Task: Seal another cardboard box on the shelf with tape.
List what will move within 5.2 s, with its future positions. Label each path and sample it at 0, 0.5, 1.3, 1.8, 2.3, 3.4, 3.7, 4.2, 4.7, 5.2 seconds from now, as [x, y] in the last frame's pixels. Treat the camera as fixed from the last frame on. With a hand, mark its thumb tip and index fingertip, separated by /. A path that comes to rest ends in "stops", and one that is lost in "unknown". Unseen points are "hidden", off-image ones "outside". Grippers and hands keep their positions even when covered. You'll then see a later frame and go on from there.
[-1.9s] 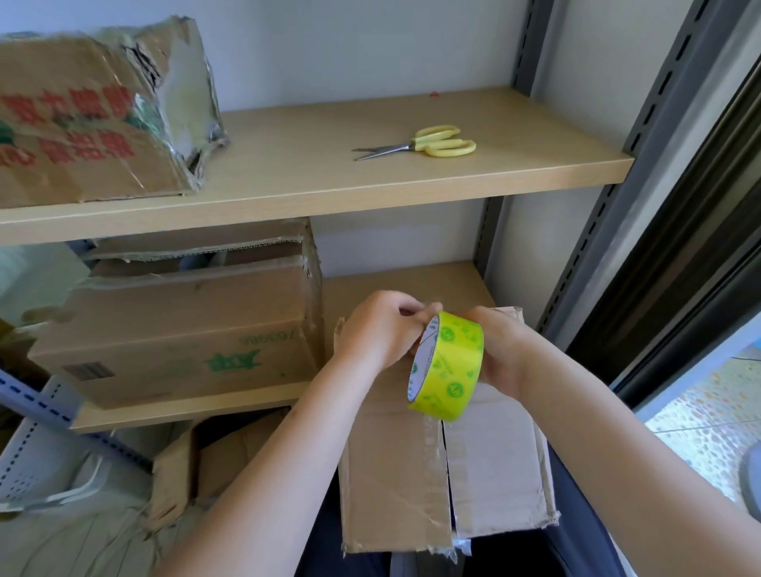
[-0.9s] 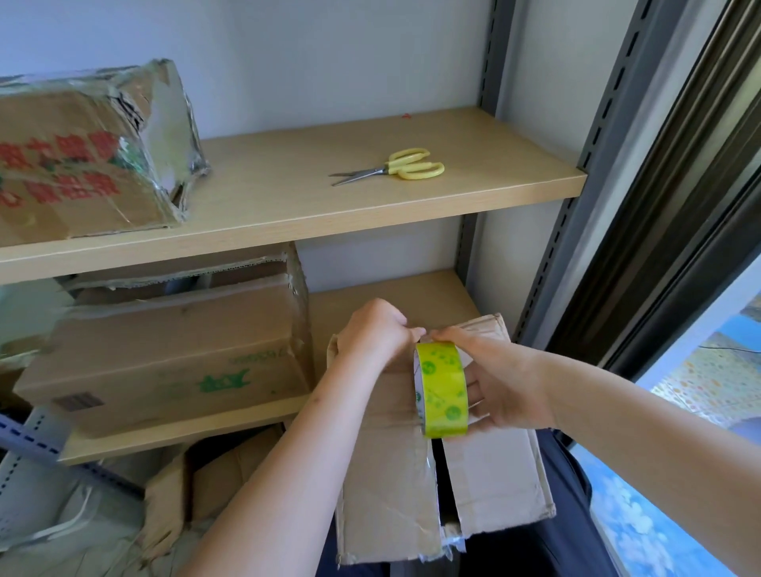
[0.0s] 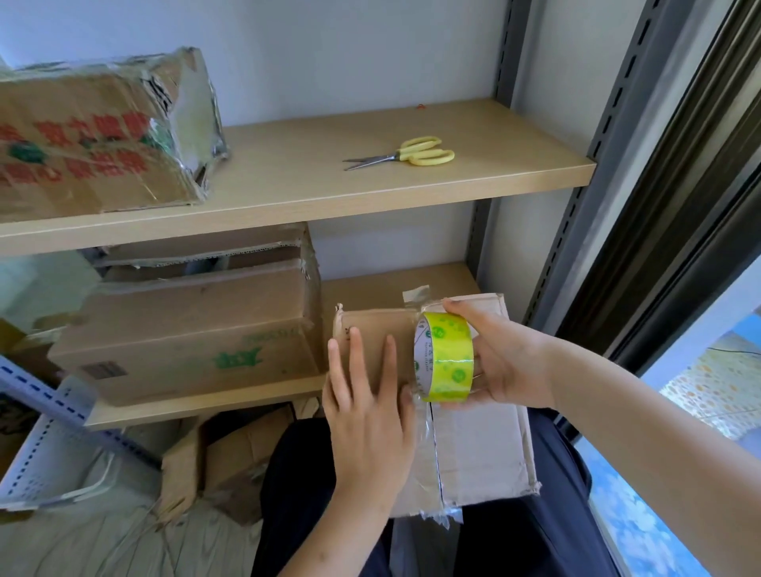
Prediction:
yellow-green tape roll: [445, 357] [441, 366] [434, 358] [438, 357] [453, 484] outside [476, 569] [456, 547] [452, 538] outside
small brown cardboard box with creased flaps: [434, 410] [433, 407] [429, 402] [432, 401] [428, 400] [440, 403] [438, 407] [438, 398] stops
left hand: [405, 393]/[384, 348] [454, 447]/[395, 390] [438, 391]/[406, 308] [391, 333]/[424, 303] [410, 337]/[415, 295] [400, 435]/[390, 388] [381, 400]/[385, 368] [434, 299]/[413, 308] [438, 306]/[430, 283] [438, 311]/[436, 272]
right hand: [438, 306]/[432, 361] [433, 315]/[439, 370] [430, 389]/[415, 381] [442, 373]/[422, 383] [454, 468]/[445, 479] [495, 513]/outside [484, 532]/[467, 554] [456, 500]/[448, 523] [447, 528]/[432, 554] outside

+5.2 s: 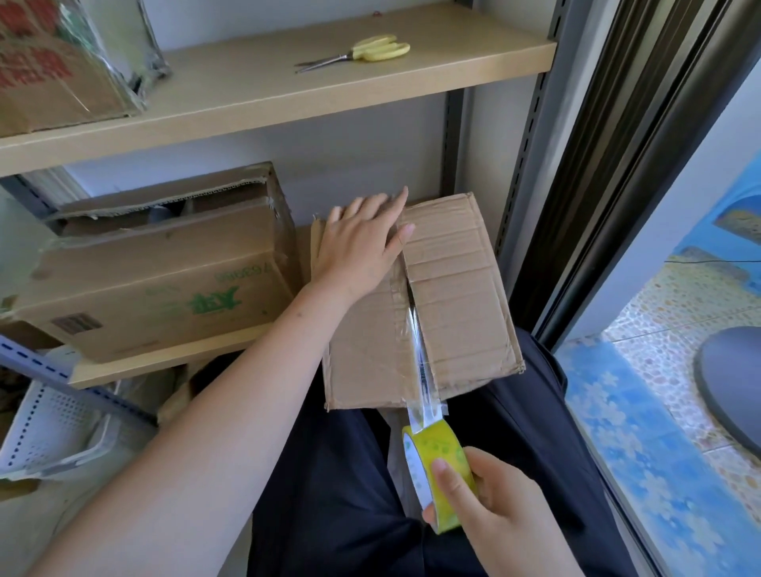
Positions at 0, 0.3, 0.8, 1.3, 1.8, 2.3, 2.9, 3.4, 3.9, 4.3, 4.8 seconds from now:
yellow-green tape roll: [439, 475] [452, 477] [455, 476] [437, 465] [431, 449] [436, 426] [434, 446] [434, 418] [423, 337] [410, 331] [388, 303]
small brown cardboard box with creased flaps: [416, 302] [413, 302] [402, 304] [401, 304] [405, 299] [410, 294] [403, 297] [407, 287] [400, 245] [399, 247] [376, 224]
left hand: [407, 221]/[402, 184] [451, 292]/[463, 245] [497, 340]/[506, 334] [488, 345]/[505, 331] [457, 344]/[488, 314] [445, 281]/[454, 229] [443, 398]/[471, 337] [441, 370]/[463, 328] [415, 256]/[436, 218] [417, 277]/[433, 220] [398, 247]/[391, 184]
right hand: [439, 449]/[439, 487] [446, 453]/[444, 482] [455, 454]/[456, 488] [437, 457]/[453, 499] [424, 407]/[418, 432] [430, 381]/[415, 394] [434, 409]/[413, 430] [437, 402]/[414, 437] [429, 310]/[419, 355] [409, 290]/[397, 329] [451, 178]/[443, 198]

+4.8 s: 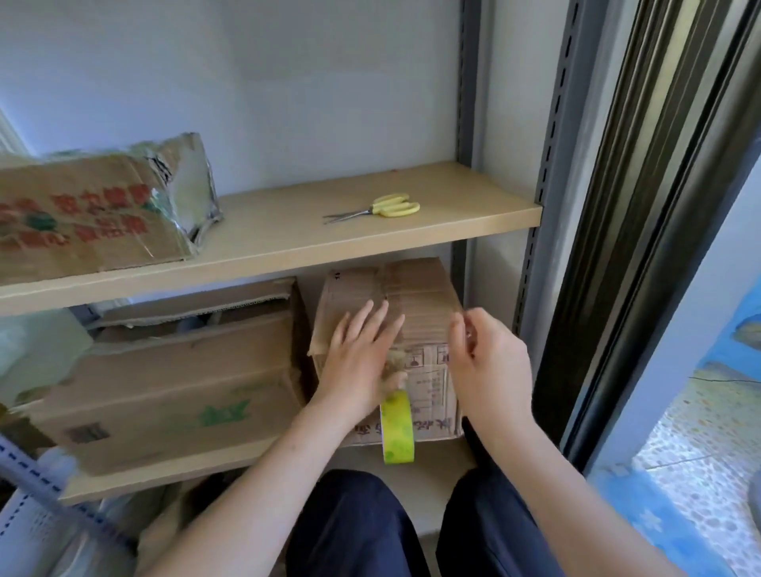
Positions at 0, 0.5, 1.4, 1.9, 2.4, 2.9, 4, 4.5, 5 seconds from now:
yellow-green tape roll: [397, 427] [395, 424] [396, 432] [393, 455] [387, 446] [388, 447] [331, 337] [313, 335] [292, 310]
yellow-handled scissors: [378, 209] [380, 207] [449, 354] [453, 407] [423, 401] [423, 403] [375, 200] stops
left hand: [408, 368]/[403, 309] [373, 383]/[368, 382] [398, 386]/[390, 386] [396, 404]/[401, 403] [391, 398]/[393, 401] [393, 400]/[392, 404] [312, 300]/[326, 281] [289, 289]/[282, 275] [258, 250]/[268, 275]
right hand: [457, 316]/[451, 332] [389, 201]/[385, 197] [447, 382]/[450, 367] [442, 412]/[468, 426] [413, 405]/[427, 426] [412, 406]/[425, 424] [350, 186]/[353, 188] [282, 280]/[282, 286] [255, 232]/[252, 240]

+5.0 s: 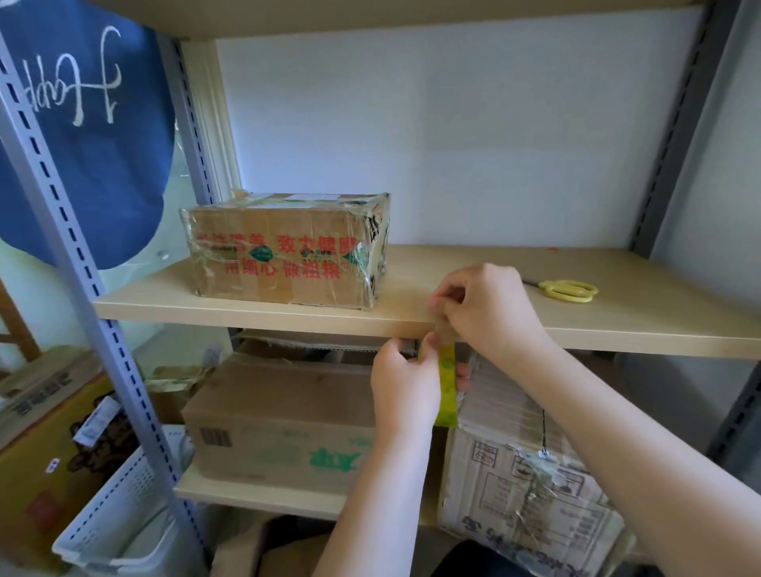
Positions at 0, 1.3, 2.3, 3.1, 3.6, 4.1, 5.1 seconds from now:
small brown cardboard box with creased flaps: [535, 464] [587, 478] [638, 542] [584, 520] [558, 519] outside outside
left hand: [439, 320]/[435, 344] [525, 449]/[513, 478] [579, 428]/[574, 424] [498, 430]/[477, 463] [491, 458]/[495, 489] [457, 443]/[469, 483] [441, 352]/[450, 354]
right hand: [434, 299]/[431, 307] [578, 476]/[567, 432] outside/[722, 556] [616, 411]/[626, 430] [552, 382]/[566, 402] [545, 407]/[545, 421] [446, 338]/[440, 357]

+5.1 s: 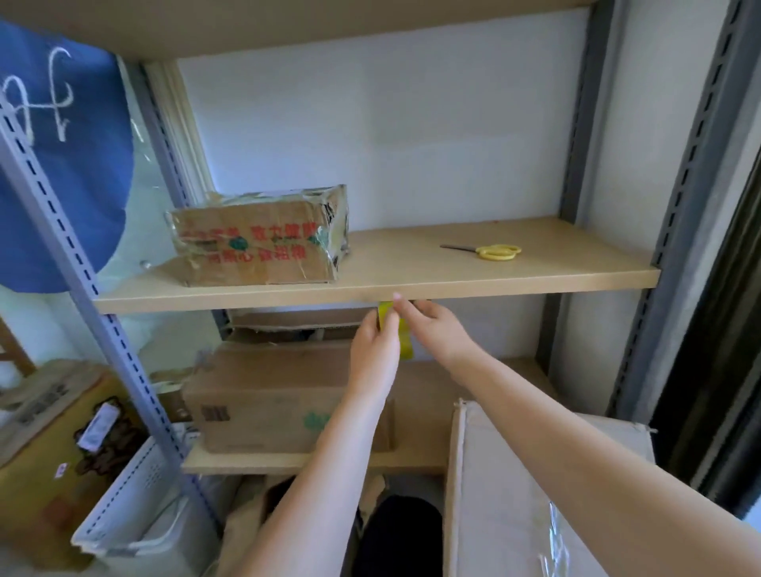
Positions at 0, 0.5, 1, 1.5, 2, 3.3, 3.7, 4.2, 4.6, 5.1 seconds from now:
yellow-green tape roll: [396, 331] [393, 359] [394, 338] [508, 414] [565, 469] [580, 514] [559, 484] [568, 498] [560, 479] [556, 509]
small brown cardboard box with creased flaps: [541, 500] [541, 500] [541, 500] [541, 500] [541, 500] [541, 500] [541, 500] [541, 500] [559, 510] [541, 440]
left hand: [391, 307]/[400, 309] [397, 329]/[414, 354] [392, 315]/[413, 334] [516, 393]/[528, 420] [580, 448]/[599, 478] [610, 496]/[627, 522] [570, 453]/[589, 478] [586, 480]/[592, 489] [570, 465]/[592, 486] [570, 473]/[599, 510]
right hand: [396, 296]/[396, 315] [381, 298]/[375, 316] [379, 283]/[373, 303] [489, 351]/[488, 369] [535, 402]/[542, 401] [556, 390]/[554, 397] [529, 393]/[524, 400] [524, 421]/[523, 374] [516, 417]/[522, 425] [496, 356]/[508, 371]

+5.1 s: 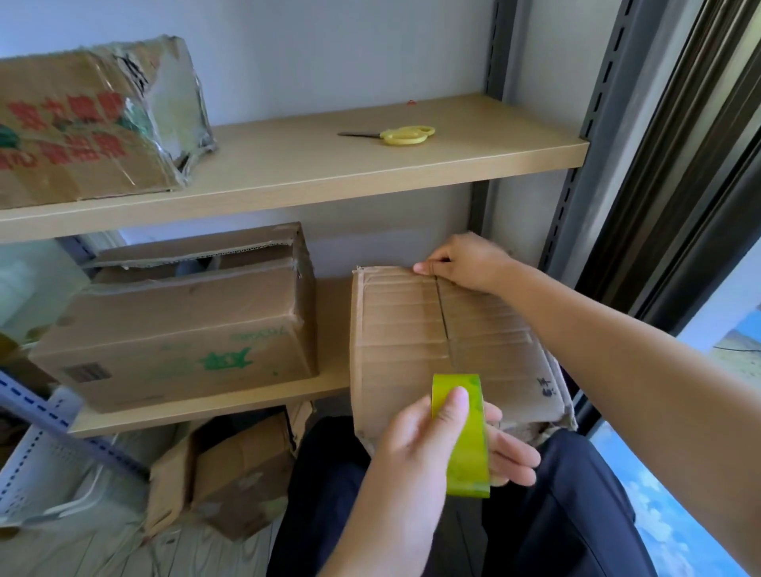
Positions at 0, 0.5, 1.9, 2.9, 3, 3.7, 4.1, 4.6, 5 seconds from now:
yellow-green tape roll: [461, 434] [479, 500] [443, 373] [440, 362] [440, 362] [435, 364] [441, 363] [438, 370] [438, 373]
small brown cardboard box with creased flaps: [452, 357] [447, 362] [432, 299] [427, 292] stops
yellow-handled scissors: [392, 136] [392, 136] [392, 136] [392, 136] [392, 136] [421, 164] [509, 342] [487, 339] [465, 338]
left hand: [476, 396]/[507, 427] [479, 449]/[506, 491] [451, 348]/[467, 371] [443, 318]/[457, 345] [440, 313]/[456, 343] [435, 324]/[419, 336] [438, 329]/[438, 331] [434, 337]/[439, 340] [433, 341]/[438, 344]
right hand: [413, 267]/[427, 281] [412, 259]/[428, 268] [424, 319]/[408, 256] [404, 236]/[412, 233] [421, 140]/[428, 159] [420, 190]/[433, 190] [508, 360]/[533, 357] [478, 347]/[503, 363] [455, 343]/[474, 363]

